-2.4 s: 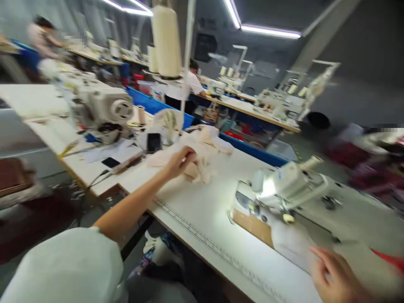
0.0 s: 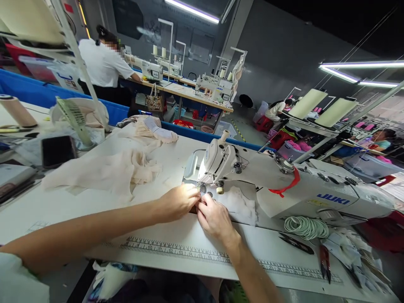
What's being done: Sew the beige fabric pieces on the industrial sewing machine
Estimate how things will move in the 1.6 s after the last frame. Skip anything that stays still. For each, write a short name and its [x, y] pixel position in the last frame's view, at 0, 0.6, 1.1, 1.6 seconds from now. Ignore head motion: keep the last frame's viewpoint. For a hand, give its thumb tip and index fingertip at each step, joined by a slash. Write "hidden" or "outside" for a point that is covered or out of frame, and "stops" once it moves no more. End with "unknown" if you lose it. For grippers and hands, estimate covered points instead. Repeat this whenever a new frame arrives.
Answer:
sheer beige fabric piece: [165, 202] [165, 197] [166, 196] [169, 189]
right hand: [200, 208]/[197, 209] [209, 199]/[203, 194] [213, 198]/[206, 194] [213, 185]/[213, 195]

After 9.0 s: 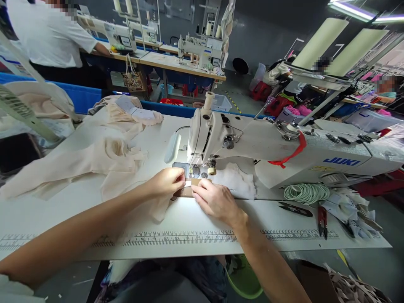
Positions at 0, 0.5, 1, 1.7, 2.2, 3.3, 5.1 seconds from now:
sheer beige fabric piece: [158, 206] [159, 207] [155, 207] [150, 200] hidden [148, 182] [105, 280]
small white mesh piece: [188, 185] [188, 184] [187, 185] [188, 183] [195, 175] [195, 173] [157, 272]
left hand: [183, 181]/[181, 185] [182, 180]/[180, 184] [181, 182]/[180, 185] [183, 197]/[187, 189] unknown
right hand: [194, 193]/[194, 193] [197, 191]/[193, 189] [195, 193]/[189, 187] [198, 190]/[192, 186] [208, 180]/[202, 177] [206, 168]/[206, 180] [179, 249]/[174, 252]

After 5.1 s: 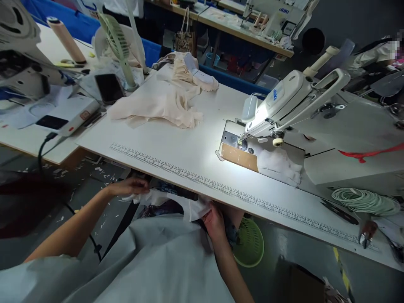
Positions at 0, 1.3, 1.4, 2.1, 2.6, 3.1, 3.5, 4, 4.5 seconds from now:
small white mesh piece: hidden hidden hidden [282, 158] [283, 158] [284, 162] [231, 151] stops
sheer beige fabric piece: hidden hidden hidden hidden hidden hidden [172, 108] [175, 117] [185, 143]
left hand: [150, 190]/[143, 193] [170, 189]/[166, 192] [172, 196]/[171, 198] [275, 162]/[275, 158] [280, 162]/[274, 161] [276, 159]/[273, 163] [219, 144]/[218, 143] [182, 118]/[183, 119] [221, 141]/[213, 142]
right hand: [210, 201]/[203, 202] [208, 213]/[203, 211] [217, 218]/[209, 216] [287, 167]/[285, 169] [286, 168]/[284, 170] [289, 172]/[287, 173] [302, 169]/[300, 169] [303, 168]/[299, 165] [237, 168]/[234, 158]

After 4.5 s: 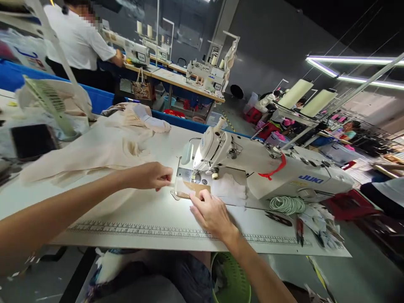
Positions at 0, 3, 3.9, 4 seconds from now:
sheer beige fabric piece: [129, 195] [149, 204] [154, 196] [153, 195]
left hand: [171, 183]/[164, 185] [186, 189]/[182, 189] [187, 185]/[184, 186] [187, 186]/[184, 187]
right hand: [192, 205]/[189, 194] [198, 196]/[192, 195] [194, 195]/[188, 188] [194, 196]/[188, 188]

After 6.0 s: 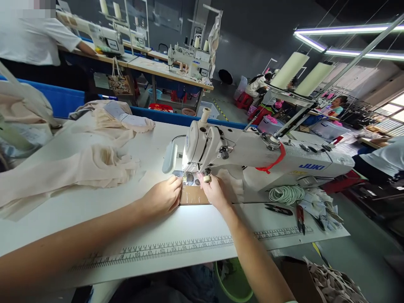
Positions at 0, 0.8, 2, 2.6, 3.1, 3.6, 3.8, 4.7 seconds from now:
small white mesh piece: [189, 179] [177, 178] [172, 197] stops
sheer beige fabric piece: [149, 183] [149, 190] [50, 239] stops
sheer beige fabric piece: hidden hidden [94, 170] [105, 172] [94, 171] [72, 201] [106, 213] [138, 208]
left hand: [180, 194]/[178, 192] [164, 179]/[161, 186] [105, 179]/[119, 173] [110, 173]/[114, 168] [85, 153]/[89, 160] [97, 180]/[93, 190] [144, 195]/[142, 197] [166, 190]/[161, 195]
right hand: [199, 174]/[200, 185] [193, 185]/[190, 188] [187, 192]/[183, 193] unknown

